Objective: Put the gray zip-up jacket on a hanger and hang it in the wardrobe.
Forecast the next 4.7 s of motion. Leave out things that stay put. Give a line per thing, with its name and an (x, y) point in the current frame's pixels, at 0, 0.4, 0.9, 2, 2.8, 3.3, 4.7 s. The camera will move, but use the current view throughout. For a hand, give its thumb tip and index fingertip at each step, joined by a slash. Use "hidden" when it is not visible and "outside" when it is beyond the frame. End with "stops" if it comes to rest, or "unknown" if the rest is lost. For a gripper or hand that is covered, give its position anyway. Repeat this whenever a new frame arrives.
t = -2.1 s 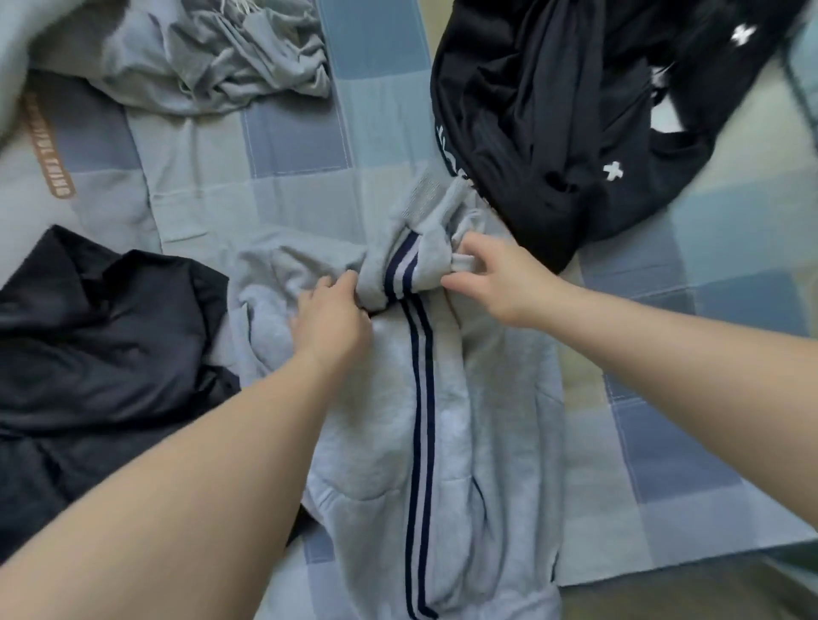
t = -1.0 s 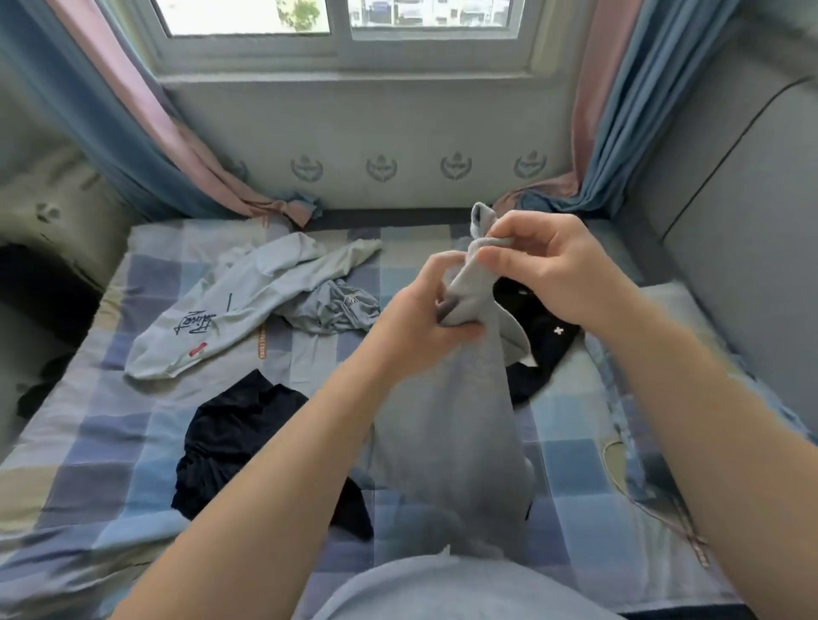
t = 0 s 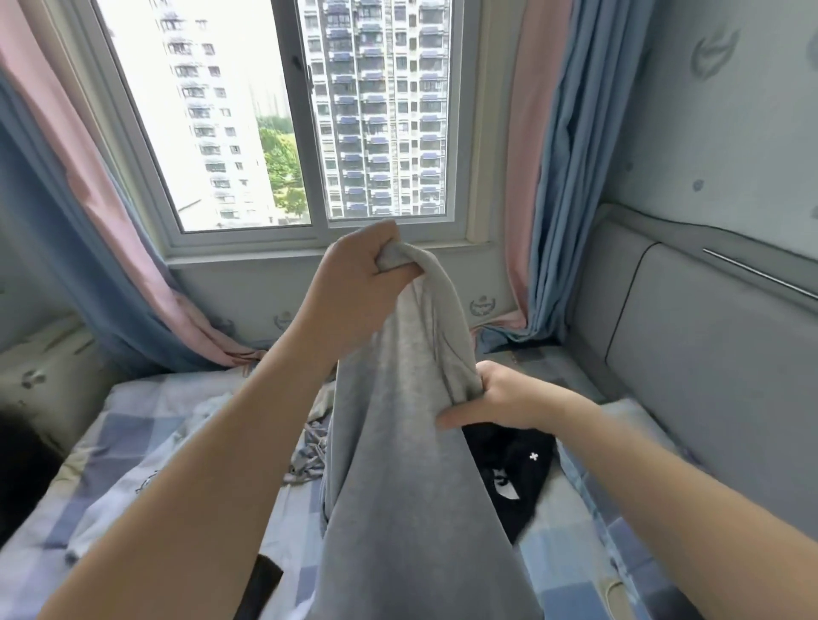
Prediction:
gray zip-up jacket with navy stripes: (409, 460) (400, 421) (450, 411) (526, 427) (491, 461) (447, 541) (416, 618)
left hand: (420, 264)/(382, 268) (407, 298)/(390, 274) (390, 228)/(408, 230) (508, 408)/(477, 380) (424, 323)/(419, 356) (429, 343)/(434, 368) (366, 499)/(389, 510)
right hand: (440, 424)/(429, 410) (442, 292)/(461, 315) (495, 387)/(493, 377) (511, 217)/(497, 214) (556, 268)/(564, 271) (440, 454)/(446, 436) (473, 595)/(469, 606)

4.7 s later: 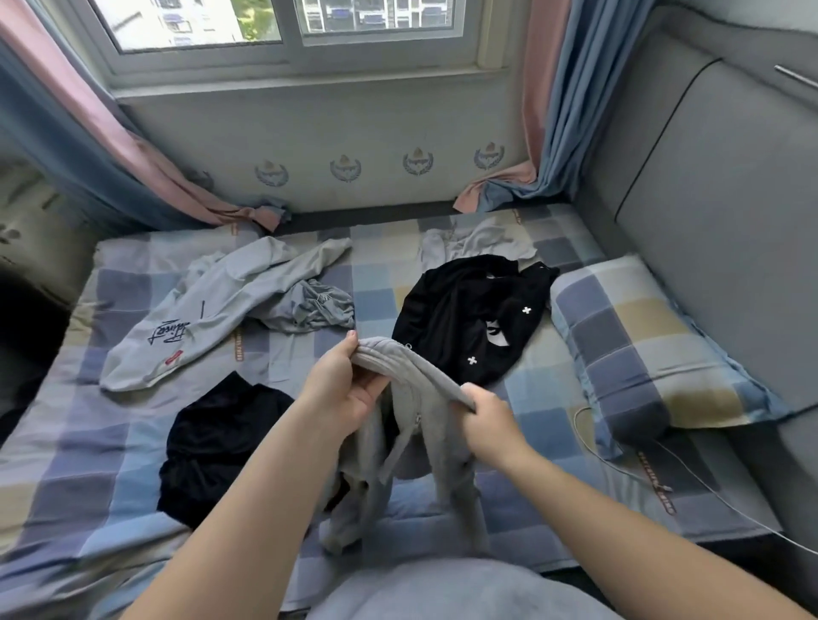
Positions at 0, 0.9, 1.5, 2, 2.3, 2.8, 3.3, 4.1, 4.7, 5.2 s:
gray zip-up jacket with navy stripes: (409, 428) (464, 418) (423, 452) (425, 469) (421, 469) (420, 458) (426, 462) (426, 461) (428, 466) (451, 467)
left hand: (360, 333)/(383, 344) (434, 422)/(435, 446) (361, 371)/(367, 374) (411, 374)/(424, 372) (416, 394)/(419, 386) (364, 396)/(378, 397) (363, 393)/(388, 416) (372, 437)/(383, 419) (377, 433)/(395, 422) (401, 423)/(399, 433)
right hand: (462, 412)/(458, 420) (499, 336)/(482, 344) (483, 419)/(473, 429) (450, 391)/(458, 329) (456, 373)/(444, 380) (493, 362)/(484, 363) (500, 377)/(482, 394) (502, 380)/(485, 376) (489, 392)/(490, 397) (488, 365)/(463, 392)

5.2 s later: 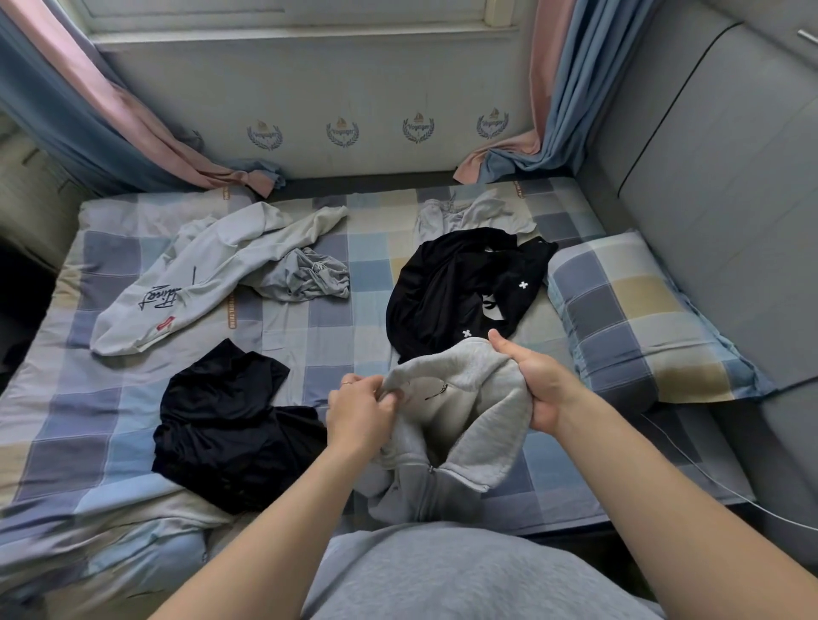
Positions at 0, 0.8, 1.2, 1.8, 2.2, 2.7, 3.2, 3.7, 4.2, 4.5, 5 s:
gray zip-up jacket with navy stripes: (445, 432) (432, 426) (427, 426) (432, 427) (420, 458) (370, 615) outside hidden hidden hidden hidden
left hand: (396, 389)/(394, 398) (377, 355)/(401, 370) (370, 355)/(401, 374) (389, 360)/(416, 378) (379, 382)/(393, 404) (369, 566)/(370, 575) outside unknown
right hand: (485, 333)/(459, 359) (494, 356)/(466, 374) (495, 374)/(470, 388) (469, 409)/(473, 421) (494, 479)/(490, 468) outside unknown

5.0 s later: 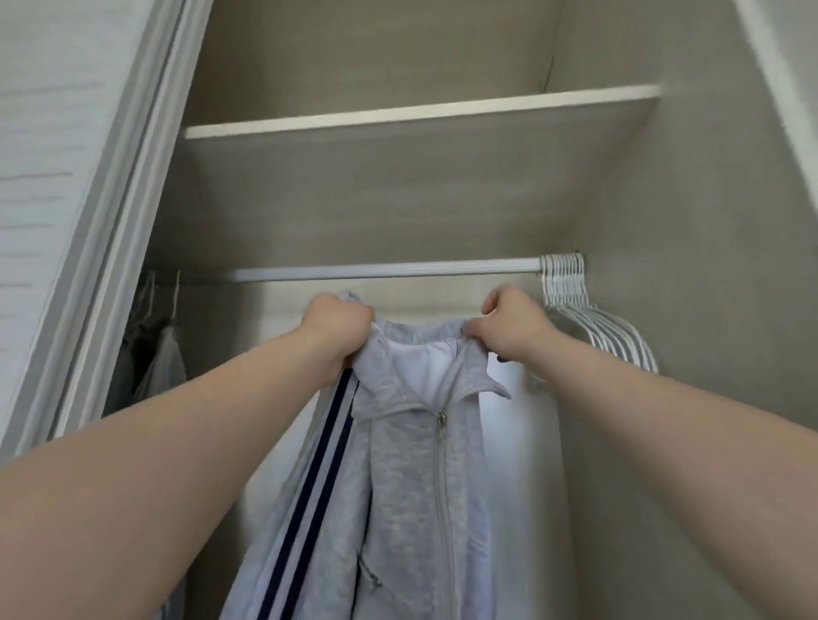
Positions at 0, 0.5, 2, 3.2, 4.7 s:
gray zip-up jacket with navy stripes: (390, 473) (366, 457) (252, 485) hidden hidden
left hand: (367, 314)/(366, 316) (363, 292)/(357, 295) (248, 231)/(235, 244) unknown
right hand: (473, 323)/(483, 312) (589, 307)/(583, 296) (467, 332)/(452, 336) unknown

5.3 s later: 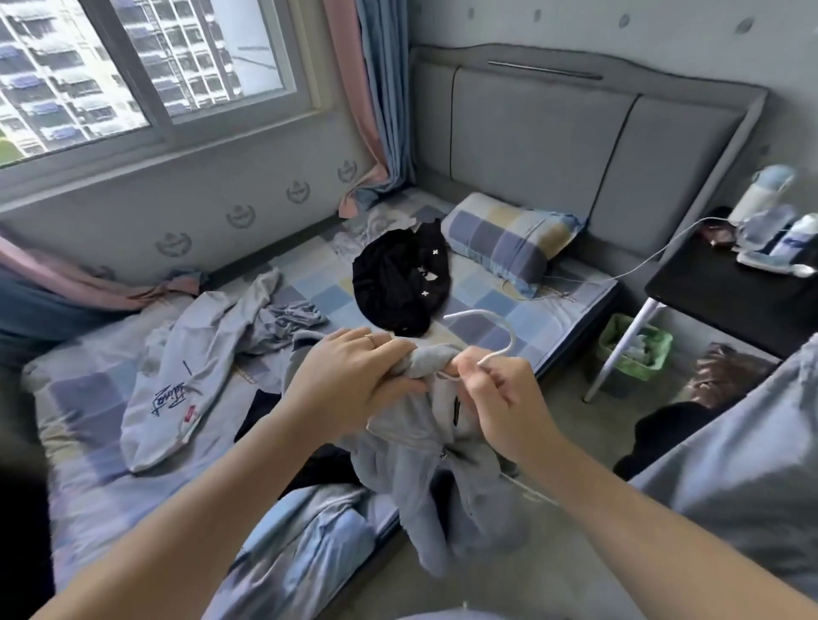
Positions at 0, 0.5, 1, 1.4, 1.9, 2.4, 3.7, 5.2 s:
gray zip-up jacket with navy stripes: (422, 460) (418, 490) (391, 498) (389, 500) (410, 504) (449, 512) (459, 503) (444, 471)
white wire hanger: (454, 377) (443, 380) (404, 388) (384, 406) (404, 422) (445, 412) (497, 405) (533, 392)
left hand: (425, 375)/(403, 361) (438, 392)/(398, 408) (403, 403)/(381, 420) (371, 420)/(369, 397) (385, 428)/(390, 412) (421, 424)/(414, 403) (432, 411)/(398, 413) (397, 416)/(384, 409)
right hand: (465, 354)/(469, 396) (522, 353)/(505, 356) (434, 484)/(429, 476) (474, 461)/(496, 468) (503, 424)/(480, 420) (457, 446)/(461, 430) (468, 399)/(472, 425) (502, 386)/(514, 414)

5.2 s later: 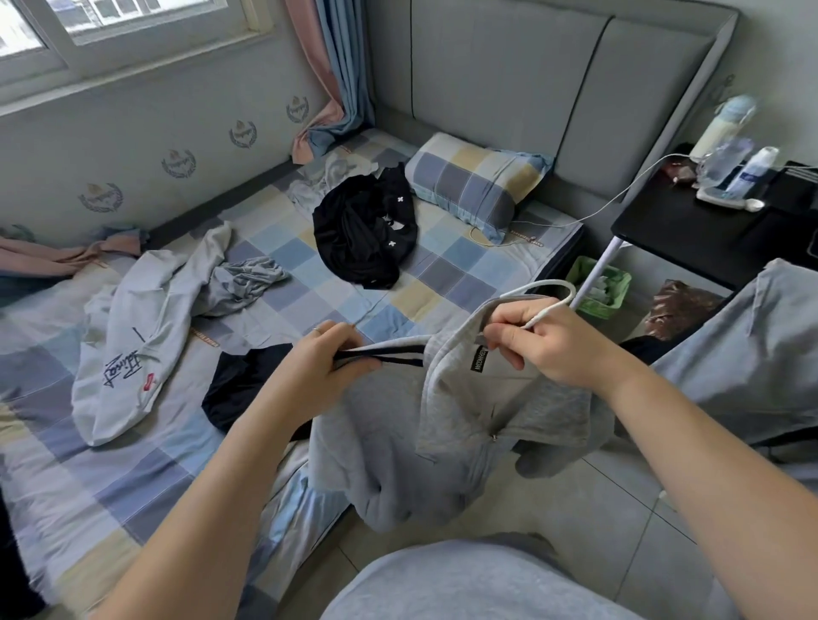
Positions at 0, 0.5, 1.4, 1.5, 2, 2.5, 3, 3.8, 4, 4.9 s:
gray zip-up jacket with navy stripes: (428, 415) (434, 409) (405, 400) (405, 398) (410, 389) (438, 389) (470, 381) outside outside outside
white wire hanger: (518, 330) (528, 324) (403, 298) (399, 297) (382, 281) (387, 266) (500, 295) outside outside hidden
left hand: (376, 365)/(361, 359) (340, 343)/(315, 360) (359, 304)/(340, 315) (354, 307)/(330, 325) (344, 299)/(323, 324) (352, 287)/(345, 312) (452, 302)/(431, 317) outside outside outside
right hand: (485, 326)/(499, 353) (490, 326)/(499, 348) (527, 370)/(516, 363) (529, 357)/(531, 354) (529, 322)/(533, 338) (526, 292)/(532, 302) (563, 341)/(553, 347) outside outside unknown

